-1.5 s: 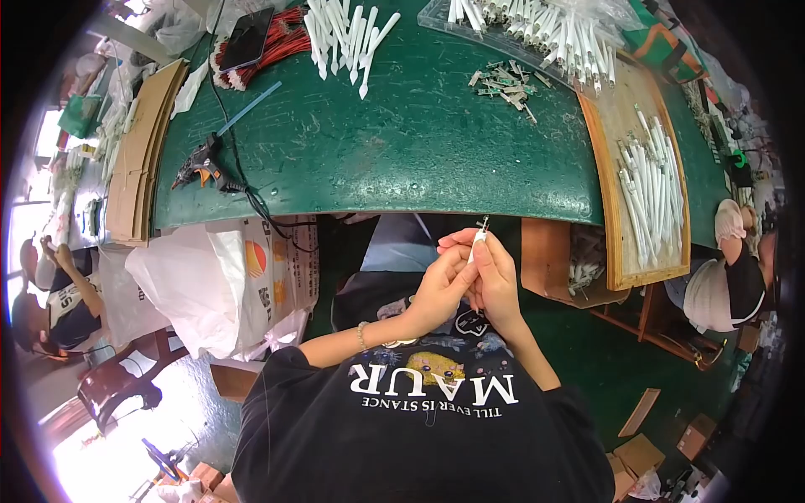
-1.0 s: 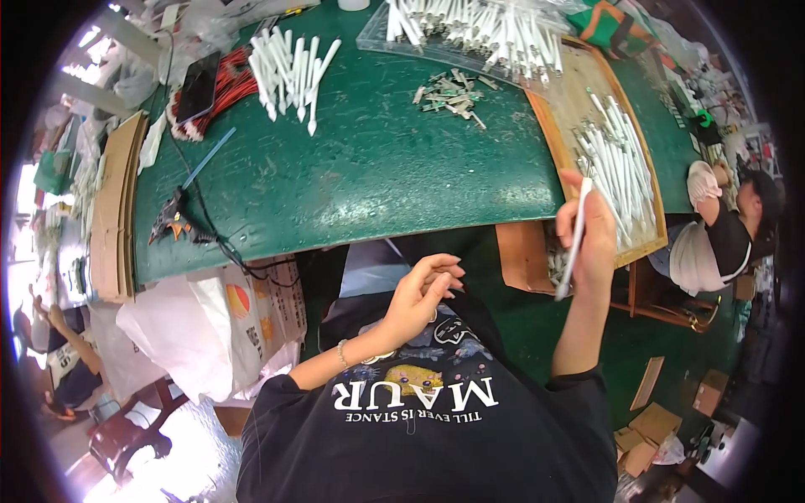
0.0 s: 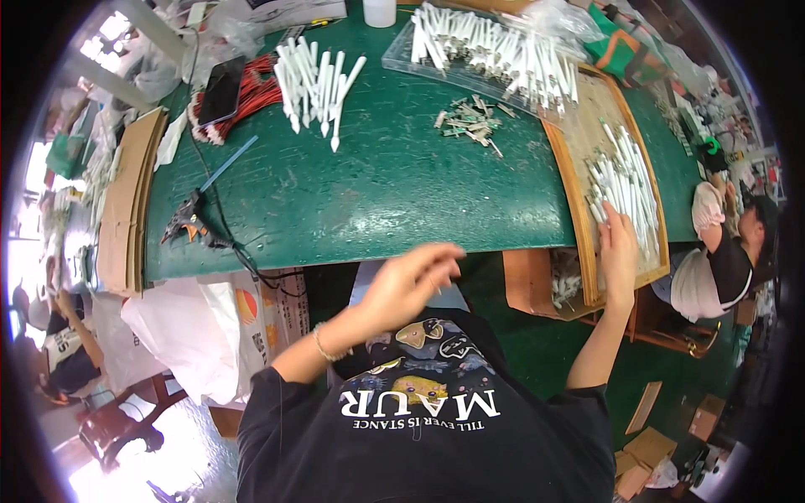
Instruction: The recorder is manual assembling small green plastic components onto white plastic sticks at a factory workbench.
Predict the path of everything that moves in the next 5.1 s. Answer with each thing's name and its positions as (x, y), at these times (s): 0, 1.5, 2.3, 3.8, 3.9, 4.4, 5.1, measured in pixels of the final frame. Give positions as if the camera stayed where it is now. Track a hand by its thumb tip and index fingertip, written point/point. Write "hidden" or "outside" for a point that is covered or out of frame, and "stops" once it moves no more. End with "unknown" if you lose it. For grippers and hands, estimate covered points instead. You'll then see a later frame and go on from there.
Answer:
white plastic stick: (347, 86) (429, 223) (438, 240) (570, 243) (613, 220) hidden hidden
white plastic stick: (338, 112) (338, 112) (338, 112) (338, 112) (338, 112) (348, 96) (421, 192)
small green component: hidden (455, 228) (470, 194) hidden hidden hidden hidden
left hand: (445, 270)/(457, 254) (442, 220)/(442, 240) (446, 242)/(456, 231) (410, 155)/(409, 142) (360, 112)/(355, 100) (344, 102)/(342, 98) (440, 189)/(446, 187)
right hand: (608, 225)/(611, 207) (452, 237)/(452, 224) (474, 191)/(470, 176) (584, 196)/(585, 167) (612, 205)/(611, 175) (528, 162)/(528, 143) (477, 165)/(469, 163)

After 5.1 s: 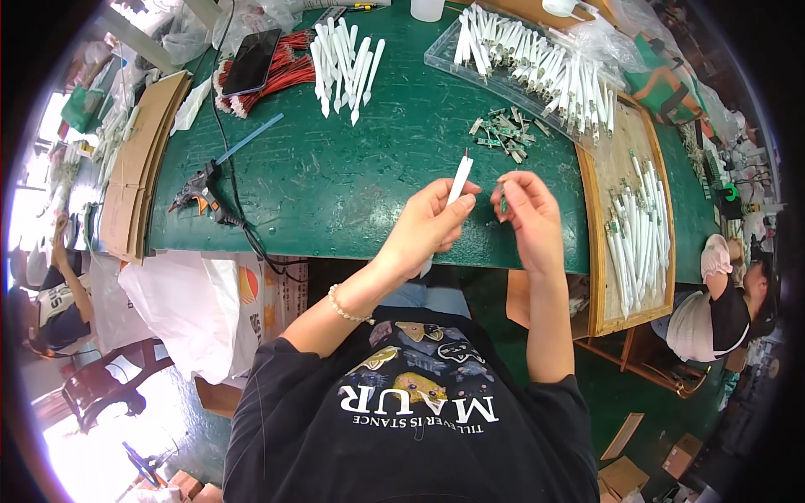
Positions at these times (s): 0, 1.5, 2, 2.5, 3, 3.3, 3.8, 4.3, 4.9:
white plastic stick: (452, 201) (461, 241) (461, 240) (462, 240) (463, 236) (459, 233) (459, 232) (465, 244) (472, 253)
small green component: (503, 201) (496, 203) (491, 207) (489, 210) (489, 206) (484, 200) (484, 204) (492, 215) (494, 234)
left hand: (471, 202)/(477, 199) (467, 242)/(482, 226) (466, 241)/(480, 229) (466, 241)/(481, 228) (469, 240)/(478, 219) (461, 234)/(477, 226) (462, 233)/(476, 225) (468, 243)/(483, 235) (478, 254)/(487, 249)
right hand: (512, 183)/(504, 179) (498, 203)/(495, 184) (495, 206)/(489, 187) (497, 203)/(489, 190) (497, 201)/(495, 194) (492, 205)/(490, 193) (503, 213)/(489, 203) (506, 219)/(496, 208) (492, 234)/(472, 231)

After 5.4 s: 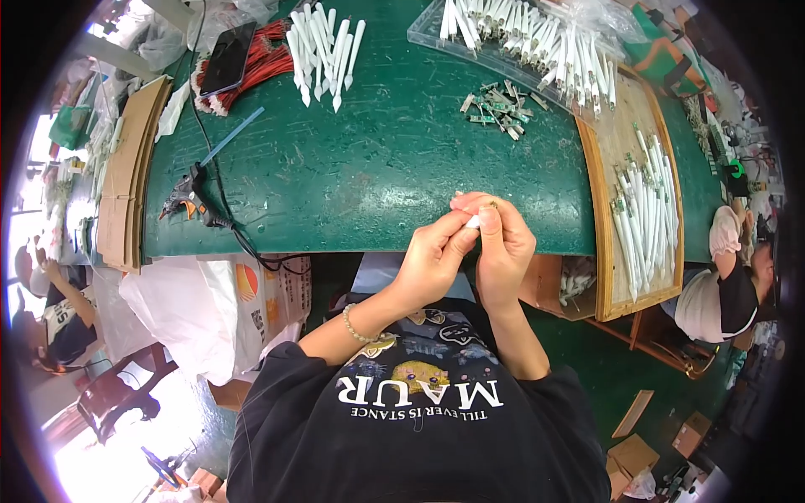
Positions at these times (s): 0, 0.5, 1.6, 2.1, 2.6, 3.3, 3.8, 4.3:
white plastic stick: (469, 226) (468, 226) (468, 216) (466, 217) (466, 218) (463, 214) (460, 210) (465, 219)
small green component: (489, 206) hidden hidden (516, 183) (486, 190) (477, 189) (475, 189) (481, 196)
left hand: (474, 232)/(481, 224) (470, 229)/(477, 223) (472, 225)/(481, 209) (471, 218)/(484, 204) (470, 224)/(484, 209) (467, 221)/(480, 212) (461, 215)/(479, 211) (466, 224)/(482, 203)
right hand: (489, 207)/(468, 212) (488, 200)/(467, 206) (488, 191)/(467, 199) (545, 165)/(521, 164) (485, 188)/(490, 174) (475, 189)/(479, 174) (481, 197)/(475, 172) (485, 203)/(479, 181)

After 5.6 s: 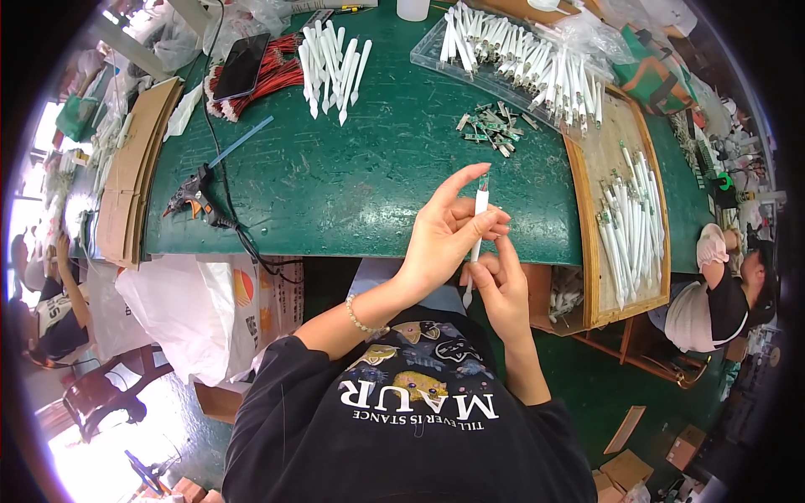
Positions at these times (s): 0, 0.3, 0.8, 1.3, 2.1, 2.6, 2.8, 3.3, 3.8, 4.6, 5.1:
white plastic stick: (477, 244) (506, 246) (641, 238) hidden hidden hidden hidden hidden hidden hidden hidden
white plastic stick: (361, 70) (361, 70) (365, 55) (374, 82) (449, 189) (454, 196) (464, 202) (463, 213) (466, 231) (466, 234) (475, 235)
small green component: (483, 182) (511, 180) hidden hidden hidden hidden hidden hidden hidden hidden hidden
small green component: hidden hidden hidden (505, 153) (478, 208) (500, 205) (490, 210) (509, 215) (512, 189) (501, 197) (511, 197)
left hand: (495, 214)/(481, 166) (507, 226)/(490, 155) (372, 69)/(370, 58) (376, 88)/(376, 77) (475, 201)/(472, 202) (466, 200)/(473, 201) (467, 208)/(477, 216) (463, 217)/(479, 228) (462, 234)/(485, 236) (462, 235)/(484, 238) (474, 240)/(490, 241)
right hand: (474, 265)/(488, 224) (511, 267)/(524, 230) (642, 255)/(647, 242) (515, 157)/(520, 153) (480, 216)/(486, 203) (503, 206)/(499, 198) (495, 210)/(491, 201) (512, 216)/(508, 204) (515, 190)/(515, 166) (520, 200)/(501, 187) (531, 211)/(516, 186)

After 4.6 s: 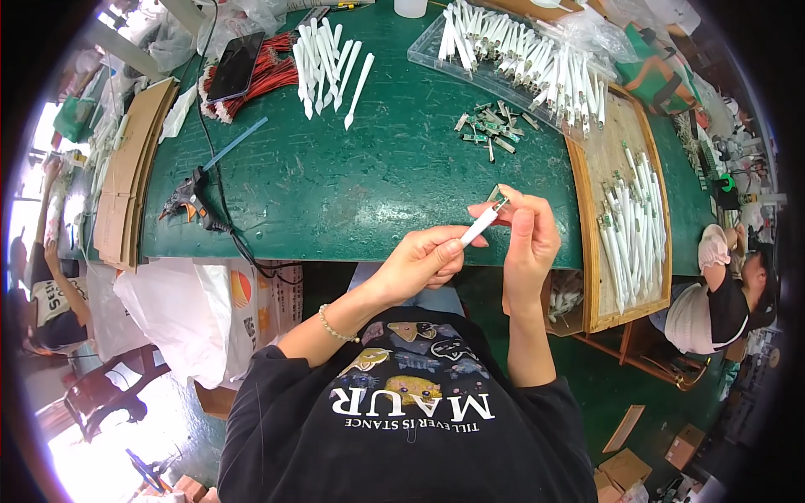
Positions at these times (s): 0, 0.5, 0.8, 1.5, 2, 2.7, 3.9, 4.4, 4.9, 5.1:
white plastic stick: (464, 240) (473, 241) (479, 247) (492, 262) (517, 281) (550, 295) hidden hidden hidden hidden
white plastic stick: (358, 91) (358, 91) (358, 91) (358, 91) (358, 91) (358, 91) (450, 216) (454, 240) stops
small green component: (501, 202) (512, 201) (516, 210) (518, 208) (541, 222) (573, 230) hidden hidden hidden hidden
small green component: (493, 192) (493, 192) (493, 192) (493, 192) (493, 192) (493, 192) (510, 209) (485, 233) (486, 237) (513, 211)
left hand: (460, 241)/(483, 243) (472, 246)/(489, 247) (479, 254)/(489, 249) (495, 263)/(505, 251) (516, 285)/(528, 285) (508, 281)/(520, 269) (473, 210)/(483, 214) (473, 233)/(471, 253) (468, 237)/(474, 250) (465, 239)/(481, 243)
right hand: (521, 205)/(501, 191) (532, 217)/(517, 190) (501, 232)/(518, 196) (519, 231)/(522, 196) (546, 239)/(543, 207) (573, 250)/(578, 215) (521, 211)/(517, 206) (495, 233)/(487, 233) (486, 241)/(485, 228) (514, 214)/(513, 201)

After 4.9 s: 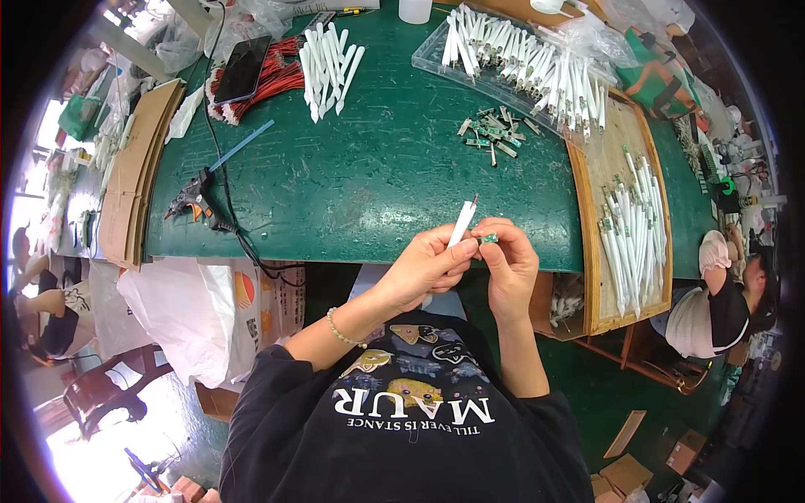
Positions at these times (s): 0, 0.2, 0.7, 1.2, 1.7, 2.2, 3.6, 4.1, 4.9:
white plastic stick: (453, 244) (452, 243) (458, 249) (458, 248) (459, 249) (466, 242) (462, 303) (637, 253) hidden
small green component: (487, 239) (514, 214) (497, 209) (496, 210) (493, 212) (501, 206) (480, 258) hidden hidden
left hand: (470, 240)/(475, 252) (466, 242)/(482, 245) (467, 252)/(482, 246) (468, 252)/(481, 248) (469, 253)/(484, 250) (478, 241)/(491, 246) (472, 296)/(478, 299) (460, 227)/(466, 208) (360, 71)/(355, 67)
right hand: (487, 244)/(486, 231) (514, 217)/(514, 205) (499, 210)/(502, 191) (495, 212)/(498, 194) (494, 213)/(493, 201) (531, 210)/(509, 201) (481, 272)/(451, 266) (640, 238)/(639, 235) (636, 287)/(646, 279)

